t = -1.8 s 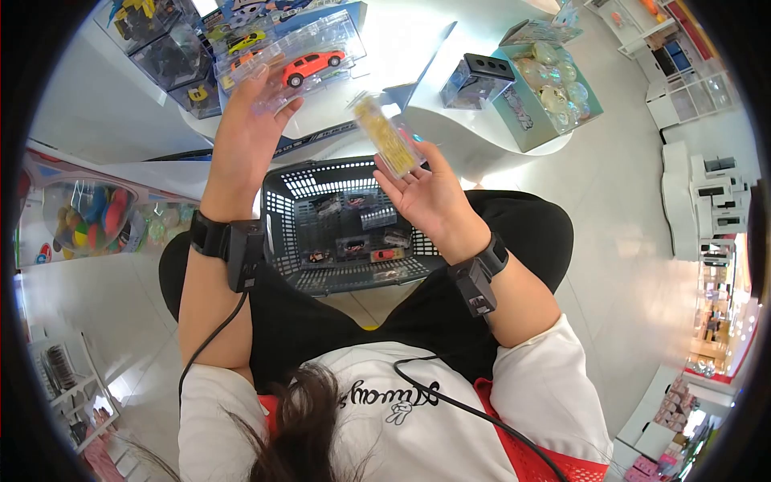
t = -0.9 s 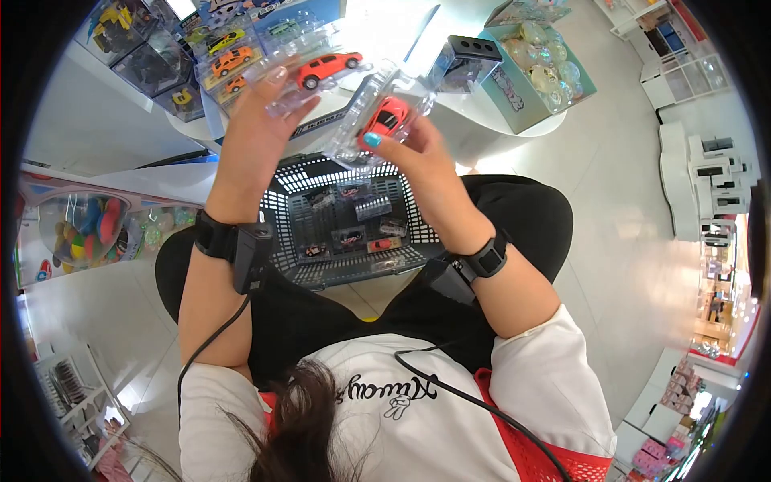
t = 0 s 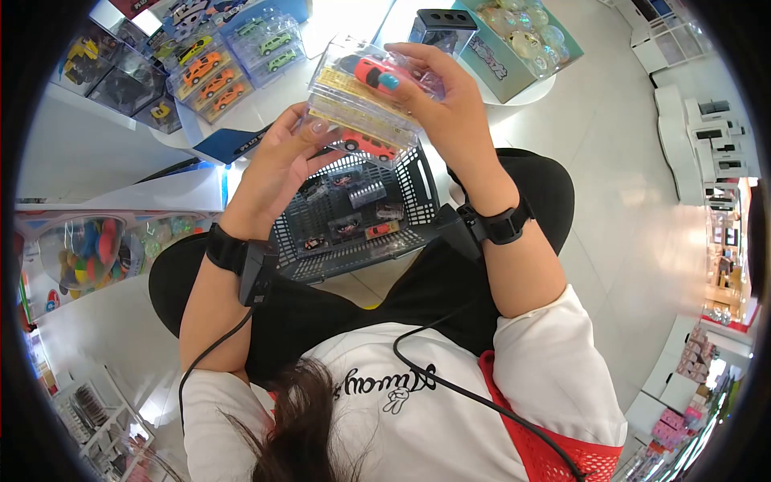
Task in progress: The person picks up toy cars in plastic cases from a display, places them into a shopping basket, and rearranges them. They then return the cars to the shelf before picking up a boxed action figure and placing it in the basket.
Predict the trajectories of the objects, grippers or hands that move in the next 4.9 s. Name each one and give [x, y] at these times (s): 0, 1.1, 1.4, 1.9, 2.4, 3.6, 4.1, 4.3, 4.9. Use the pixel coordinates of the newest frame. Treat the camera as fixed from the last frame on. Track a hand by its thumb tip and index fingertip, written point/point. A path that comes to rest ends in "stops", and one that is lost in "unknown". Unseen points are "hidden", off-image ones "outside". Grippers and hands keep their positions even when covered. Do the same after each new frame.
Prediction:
red toy SUV in clear case: [361, 136] [349, 113] [353, 101] [345, 119] [328, 145] [347, 106] [326, 9] [294, 1] [222, 112]
red toy sports car in clear case: [375, 80] [392, 52] [445, 28] [451, 75] [381, 129] [374, 65] outside outside [200, 108]
left hand: [320, 118]/[326, 104] [305, 100]/[307, 88] [311, 103]/[306, 85] [302, 101]/[310, 89] [314, 106]/[324, 106] [301, 99]/[306, 82] [235, 91]/[247, 71] [262, 124]/[280, 103] [309, 228]/[323, 195]
right hand: [390, 82]/[394, 51] [415, 63]/[435, 13] [489, 23]/outside [460, 45]/[469, 9] [379, 88]/[368, 73] [392, 89]/[391, 40] [358, 16]/outside [307, 1]/outside [223, 101]/[209, 88]

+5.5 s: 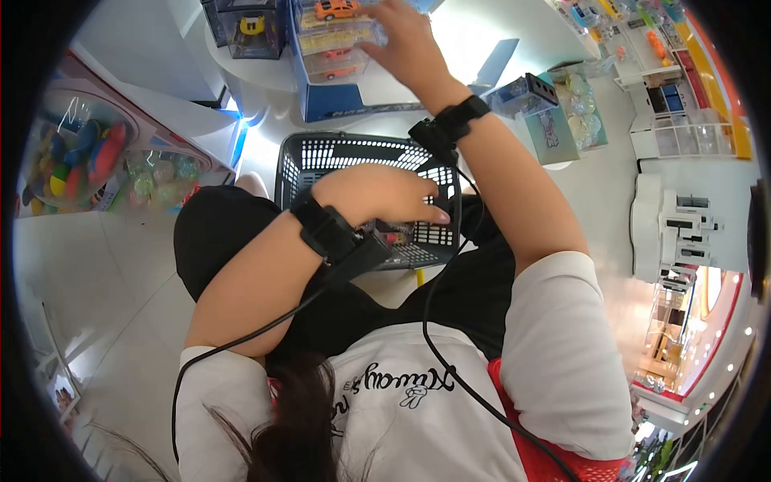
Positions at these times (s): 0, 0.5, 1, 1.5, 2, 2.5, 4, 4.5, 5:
dark toy car in clear case: [398, 223] [398, 223] [398, 223] [392, 225] [391, 219] [384, 211] [356, 208] [353, 207] [327, 208]
left hand: [441, 219]/[423, 198] [397, 187]/[405, 162] [396, 166]/[400, 155] [364, 162]/[366, 156] [342, 170]/[346, 163] [338, 191]/[339, 181] [364, 185]/[363, 198] [358, 185]/[358, 200] [336, 199]/[326, 200]
right hand: [363, 42]/[362, 16] [417, 200]/[410, 192] [404, 217]/[404, 212] [406, 219]/[403, 211] [412, 214]/[412, 209] [399, 213]/[394, 205] [385, 221]/[384, 215] [399, 237]/[397, 230] [399, 238]/[398, 233]

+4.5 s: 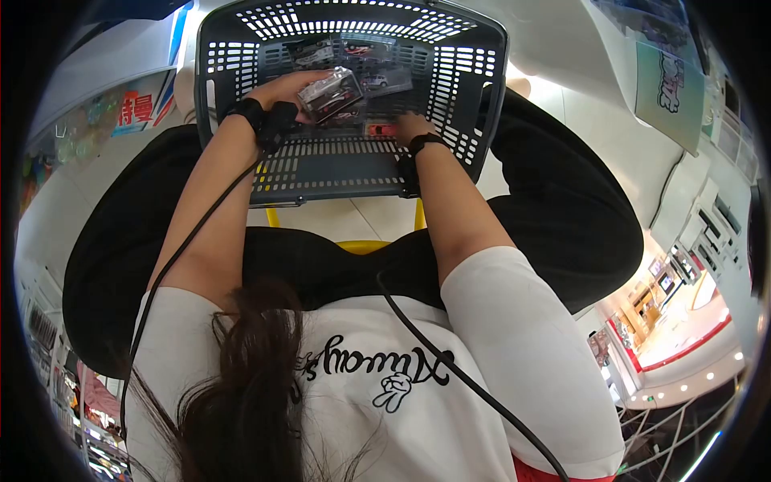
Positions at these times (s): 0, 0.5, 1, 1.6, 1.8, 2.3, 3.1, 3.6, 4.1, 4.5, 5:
dark toy car in clear case: [330, 95] [299, 90] [298, 98] hidden hidden hidden hidden hidden hidden hidden hidden
black and white toy car in clear case: [312, 52] [312, 52] [312, 52] [315, 51] [315, 55] [318, 49] [310, 57] [307, 59] [290, 78] [260, 117] [260, 117]
left hand: [331, 68]/[335, 87] [306, 82]/[297, 81] [296, 100]/[293, 83] [290, 71]/[303, 57] [289, 76]/[300, 69] [300, 64]/[297, 50] [294, 94]/[304, 83] [299, 88]/[302, 76] [377, 101]/[382, 91] unknown

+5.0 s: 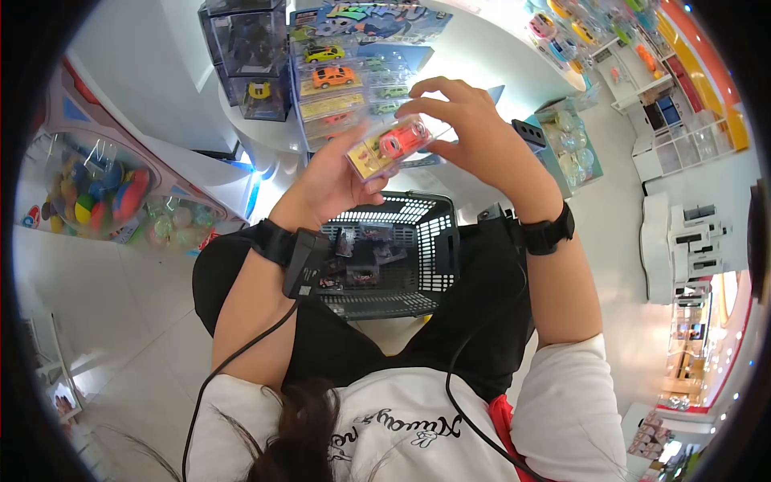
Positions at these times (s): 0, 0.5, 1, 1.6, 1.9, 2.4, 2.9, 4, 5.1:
red toy SUV in clear case: [336, 131] [336, 131] [336, 131] [336, 131] [336, 131] [336, 131] hidden [351, 132] [398, 140]
red toy sports car in clear case: [334, 113] [334, 113] [334, 113] [334, 113] [334, 113] [334, 113] [340, 113] [351, 117] [361, 104]
red toy hatchback in clear case: [395, 143] [320, 92] [326, 89] [327, 92] [324, 96] [325, 95] [338, 85] [421, 125] hidden
left hand: [362, 121]/[401, 141] [313, 123]/[364, 138] [339, 132]/[389, 150] [360, 142]/[376, 140] [365, 145]/[383, 141] [375, 151]/[390, 148] [342, 138]/[328, 120] [340, 132]/[332, 109] [350, 90]/[360, 86]
right hand: [431, 141]/[405, 106] [348, 91]/[334, 71] [354, 93]/[341, 72] [355, 87]/[344, 65] [351, 82]/[341, 62] [353, 85]/[346, 60] [364, 78]/[361, 50] [442, 132]/[440, 109] [429, 144]/[406, 141]

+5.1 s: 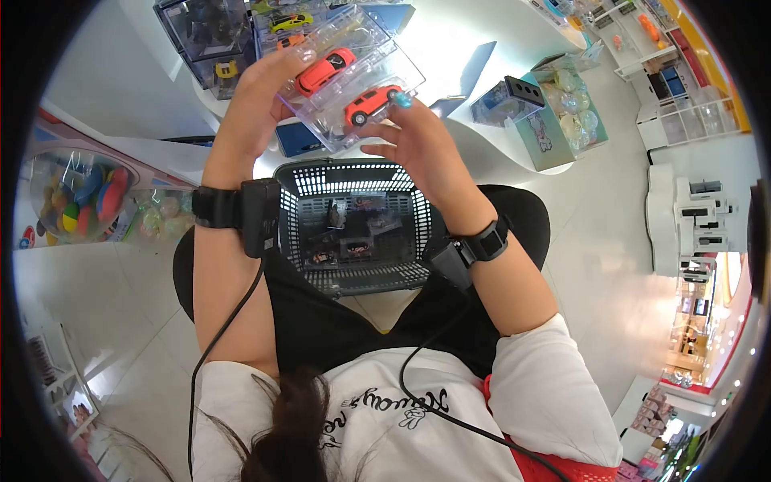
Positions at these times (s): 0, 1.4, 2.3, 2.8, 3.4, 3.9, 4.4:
red toy SUV in clear case: [371, 102] [421, 111] [267, 40] [321, 62] [314, 50] [328, 66] [316, 87]
red toy sports car in clear case: [328, 67] [415, 145] [282, 74] [322, 95] [321, 85] [328, 88] [317, 103]
red toy hatchback in clear case: hidden hidden [351, 92] [312, 21] [304, 8] [338, 34] [311, 65]
left hand: [299, 53]/[317, 47] [387, 127]/[369, 89] [242, 75]/[234, 59] [289, 87]/[278, 58] [283, 82]/[273, 55] [295, 85]/[279, 53] [218, 69]/[190, 53]
right hand: [398, 102]/[373, 101] [456, 138]/[467, 108] [378, 92]/[369, 72] [366, 12]/outside [351, 33]/outside [367, 69]/[376, 33] [338, 87]/[349, 56]

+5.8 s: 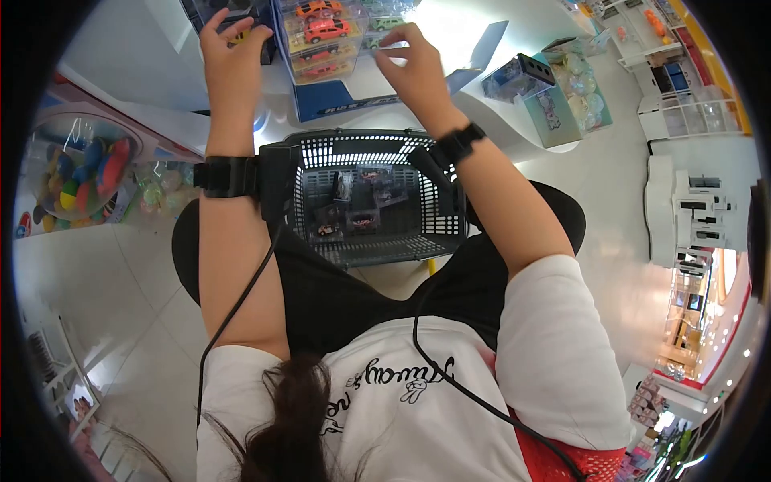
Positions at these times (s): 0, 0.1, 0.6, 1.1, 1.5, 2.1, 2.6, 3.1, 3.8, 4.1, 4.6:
dark toy car in clear case: hidden hidden hidden [330, 211] [329, 218] [333, 203] [347, 179] [355, 175] [336, 176] [336, 206] hidden
red-and-white striped toy car in clear case: [363, 221] [363, 221] [363, 221] [363, 221] [361, 219] [359, 229] [384, 211] [456, 180] [420, 171] [424, 165] [436, 164]
left hand: [260, 27]/[227, 15] [257, 26]/[231, 15] [357, 197]/[362, 186] [320, 217]/[318, 200] [321, 229]/[317, 207] [327, 202]/[321, 204] [337, 170]/[335, 176] [347, 165]/[334, 165] [330, 173]/[313, 172] [331, 204]/[321, 206] [339, 177]/[338, 164]
right hand: [375, 60]/[389, 49] [398, 100]/[405, 94] [393, 209]/[391, 209] [389, 217]/[383, 208] [382, 218]/[374, 208] [375, 228]/[375, 224] [386, 203]/[390, 199] [488, 183]/[465, 170] [442, 175]/[433, 172] [444, 175]/[436, 170] [451, 164]/[452, 162]

